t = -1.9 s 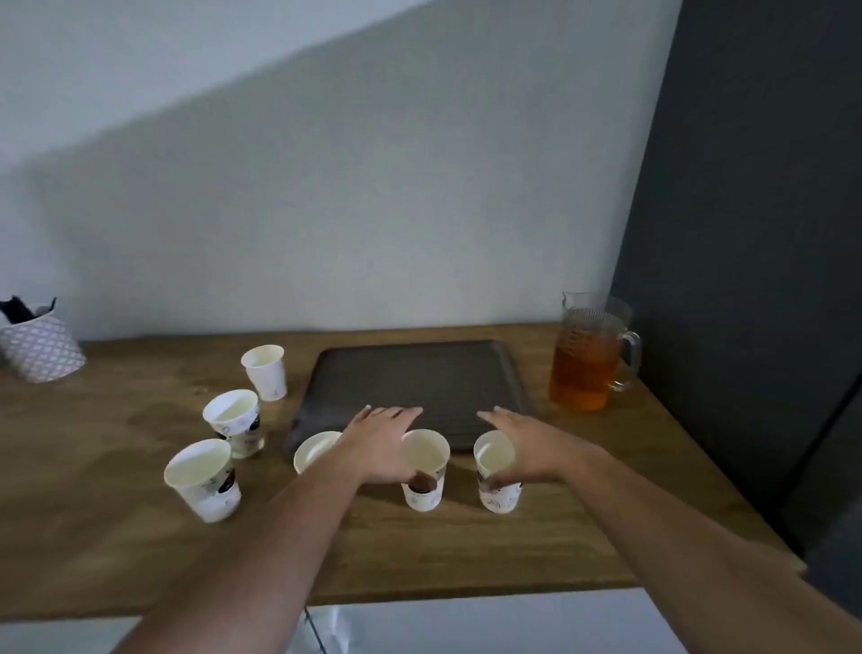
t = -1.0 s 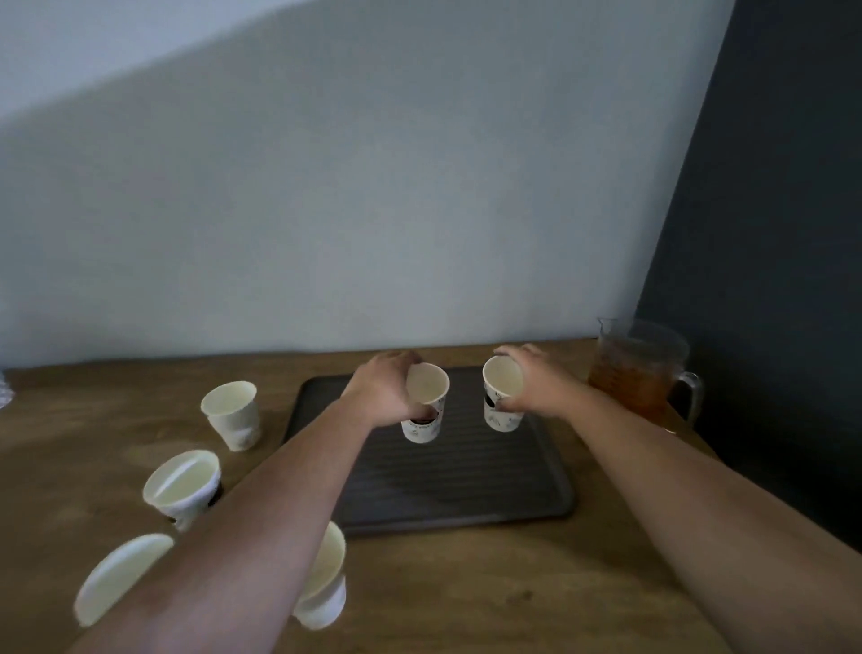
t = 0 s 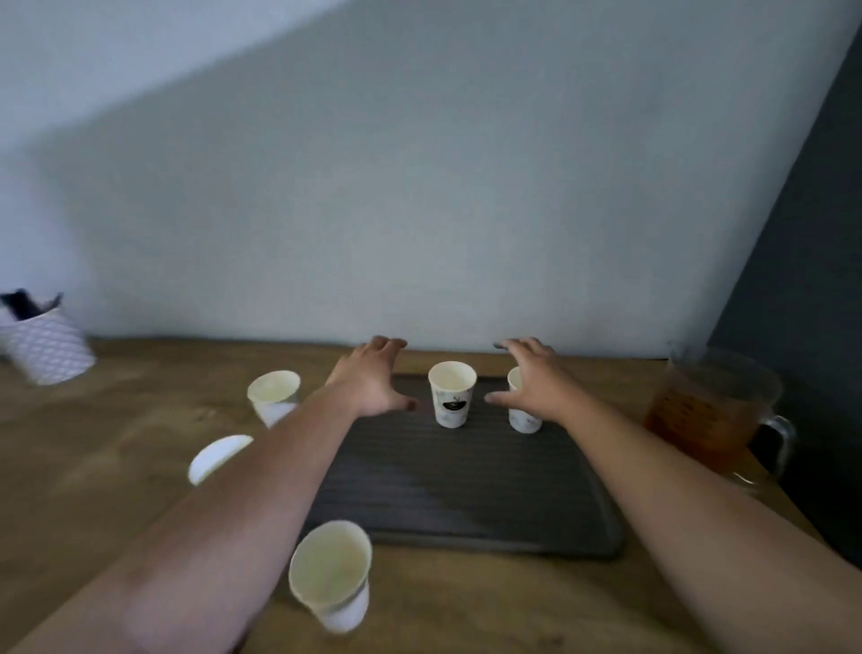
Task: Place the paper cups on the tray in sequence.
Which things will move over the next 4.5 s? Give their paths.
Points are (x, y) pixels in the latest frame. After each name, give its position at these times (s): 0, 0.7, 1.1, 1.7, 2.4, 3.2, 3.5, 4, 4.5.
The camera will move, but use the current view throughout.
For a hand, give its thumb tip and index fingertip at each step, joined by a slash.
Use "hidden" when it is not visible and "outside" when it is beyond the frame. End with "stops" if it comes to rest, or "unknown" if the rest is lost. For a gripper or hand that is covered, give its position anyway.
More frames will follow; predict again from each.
printed paper cup: (174, 570) (174, 570) (206, 566) (426, 438) (450, 458) stops
white paper cup: (334, 576) (328, 599) (346, 544) (518, 435) (560, 460) stops
printed paper cup: (220, 460) (220, 460) (220, 460) (220, 460) (220, 460) (236, 477) (236, 478) (302, 427) (359, 452)
white paper cup: (275, 396) (275, 396) (275, 396) (275, 396) (275, 396) (275, 396) (273, 404) (342, 365) (384, 389)
left hand: (418, 403)/(404, 337) (211, 587)/(173, 513) (213, 576)/(191, 575) (427, 452)/(411, 438) (446, 471)/(430, 423) (246, 487)/(228, 428) (243, 479)/(229, 431) (307, 435)/(296, 387) (361, 463)/(358, 406)
right hand: (483, 400)/(496, 342) (298, 630)/(296, 499) (332, 564)/(319, 485) (500, 446)/(502, 388) (520, 469)/(530, 397) (278, 415)/(288, 364) (259, 416)/(274, 364) (330, 376)/(344, 333) (369, 396)/(386, 353)

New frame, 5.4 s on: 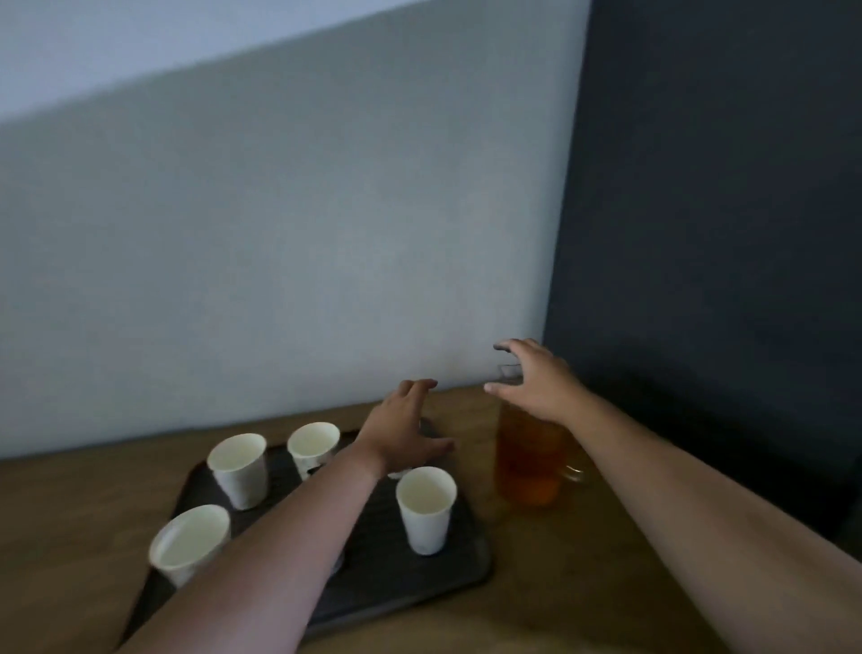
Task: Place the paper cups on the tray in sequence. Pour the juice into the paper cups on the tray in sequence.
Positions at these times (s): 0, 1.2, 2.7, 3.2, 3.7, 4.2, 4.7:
clear measuring pitcher: (532, 442) (523, 417) (492, 420) (493, 416) (495, 411) stops
left hand: (458, 442)/(437, 378) (519, 415)/(488, 370) (413, 441)/(393, 412) stops
right hand: (483, 382)/(493, 340) (568, 373)/(564, 392) (479, 363)/(492, 375) (470, 362)/(484, 377) (470, 358)/(488, 368) stops

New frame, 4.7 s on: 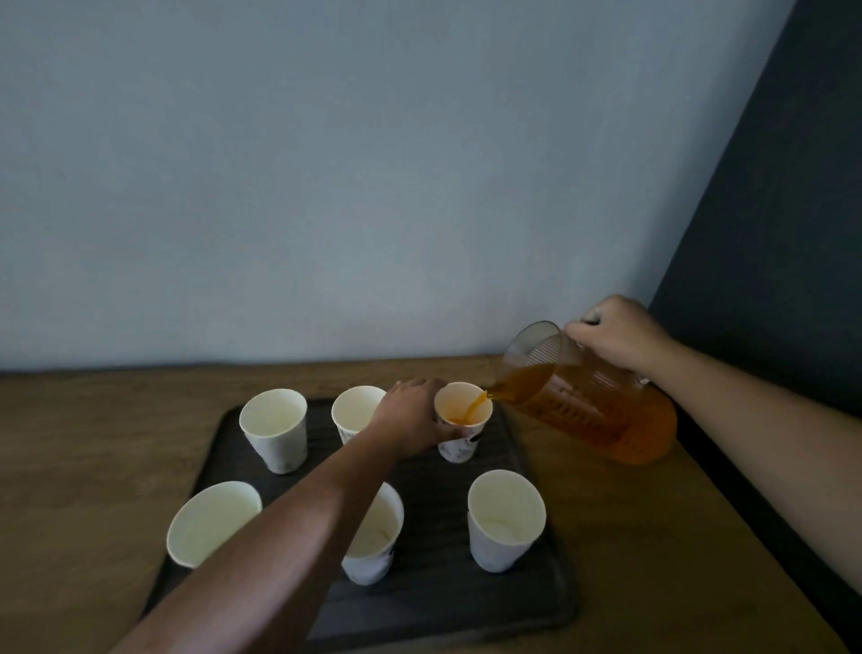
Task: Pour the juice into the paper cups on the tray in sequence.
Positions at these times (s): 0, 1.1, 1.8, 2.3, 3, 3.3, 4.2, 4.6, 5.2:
clear measuring pitcher: (583, 395) (584, 393) (574, 397) (576, 397) (625, 438) (650, 496) (664, 517) (669, 512) (674, 513)
left hand: (468, 428)/(447, 379) (467, 427)/(448, 379) (466, 426)/(448, 380) (466, 428)/(446, 382) (507, 503)/(488, 415) (515, 546)/(498, 462) stops
right hand: (562, 326)/(596, 348) (561, 324)/(589, 343) (554, 330)/(577, 351) (570, 328)/(586, 349) (634, 349)/(664, 386) (652, 401)/(690, 444) (628, 413)/(674, 447) (632, 411)/(678, 448) (634, 411)/(689, 453)

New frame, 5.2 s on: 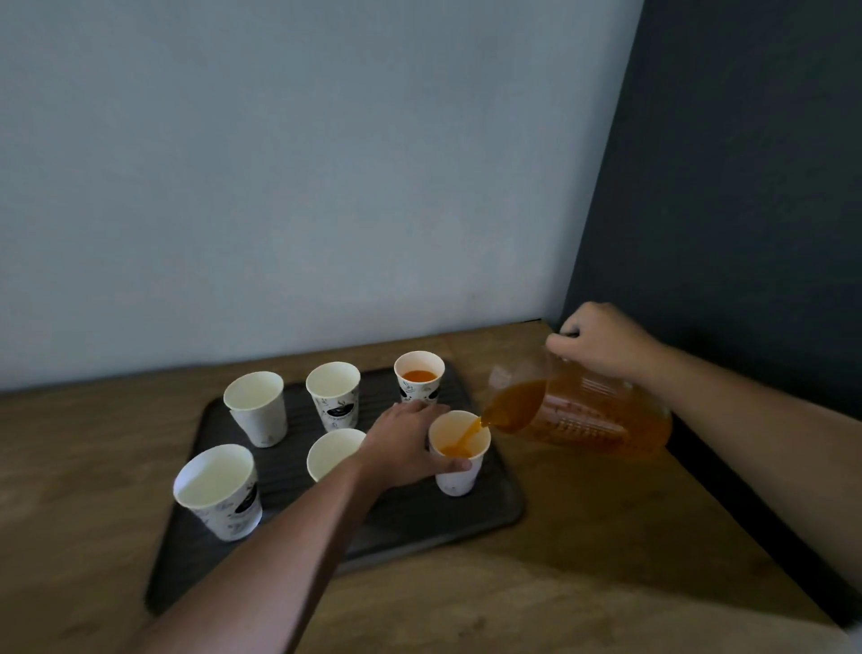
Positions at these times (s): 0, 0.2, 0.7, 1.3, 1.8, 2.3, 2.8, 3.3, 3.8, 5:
printed paper cup: (334, 458) (334, 458) (334, 458) (334, 458) (334, 458) (334, 458) (343, 480) (348, 455) (351, 456) (353, 469)
clear measuring pitcher: (575, 409) (575, 407) (575, 404) (574, 402) (565, 408) (553, 377) (492, 361) (475, 364) (465, 371) (464, 383)
left hand: (469, 462)/(451, 406) (470, 462)/(452, 404) (468, 463)/(451, 404) (469, 462)/(451, 404) (470, 462)/(451, 405) (450, 456)/(427, 387) (380, 498)/(347, 413) (379, 464)/(342, 386) (386, 464)/(344, 389) (379, 481)/(348, 409)
right hand: (543, 341)/(579, 361) (541, 340)/(577, 360) (540, 338)/(573, 359) (538, 338)/(571, 357) (544, 336)/(579, 358) (543, 301)/(565, 328) (474, 278)/(511, 292) (442, 287)/(479, 296) (420, 306)/(460, 311) (415, 322)/(444, 343)

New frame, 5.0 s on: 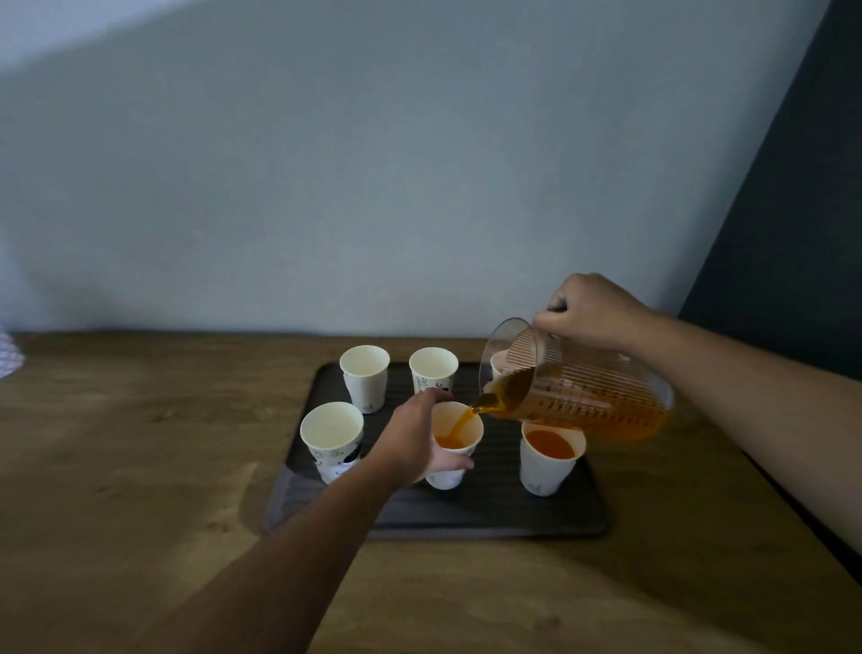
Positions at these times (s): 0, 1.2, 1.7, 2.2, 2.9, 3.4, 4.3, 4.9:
printed paper cup: (434, 371) (434, 371) (434, 371) (434, 371) (439, 377) (448, 369) stops
clear measuring pitcher: (572, 383) (569, 382) (569, 376) (576, 357) (569, 335) (563, 329) (557, 332) (556, 332)
left hand: (473, 461)/(449, 391) (472, 465)/(449, 395) (472, 457)/(447, 391) (470, 467)/(443, 399) (452, 390)/(429, 339) (461, 380)/(441, 333) (473, 383)/(453, 333) (468, 384)/(447, 336)
right hand: (530, 318)/(557, 341) (525, 320)/(553, 343) (540, 306)/(573, 324) (573, 278)/(603, 294) (580, 262)/(610, 270) (563, 260)/(593, 272) (520, 271)/(551, 280) (517, 273)/(546, 282)

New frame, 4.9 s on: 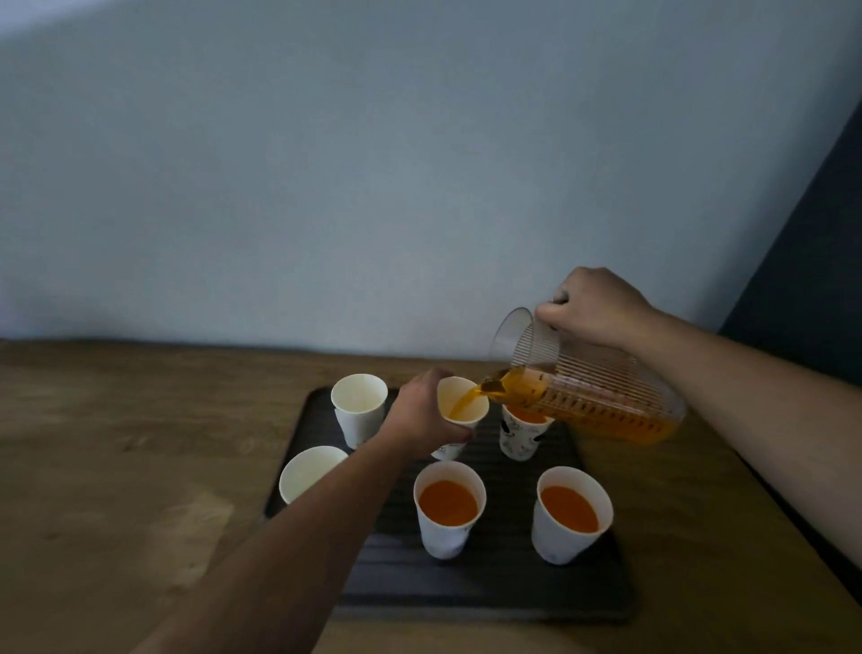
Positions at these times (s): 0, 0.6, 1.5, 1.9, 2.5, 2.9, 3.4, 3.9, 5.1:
clear measuring pitcher: (583, 380) (583, 379) (579, 377) (577, 375) (579, 377) (572, 372) (585, 367) (575, 357) (494, 350)
left hand: (476, 431)/(453, 371) (476, 433)/(452, 372) (471, 437)/(447, 380) (470, 436)/(446, 380) (471, 435)/(448, 381) (474, 423)/(445, 371) (465, 425)/(437, 377) (447, 406)/(424, 333) (384, 412)/(358, 345)
right hand: (538, 306)/(573, 321) (532, 308)/(562, 328) (528, 306)/(561, 322) (530, 305)/(563, 319) (527, 306)/(559, 320) (542, 293)/(577, 304) (579, 282)/(613, 298) (567, 268)/(604, 290) (455, 270)/(490, 281)

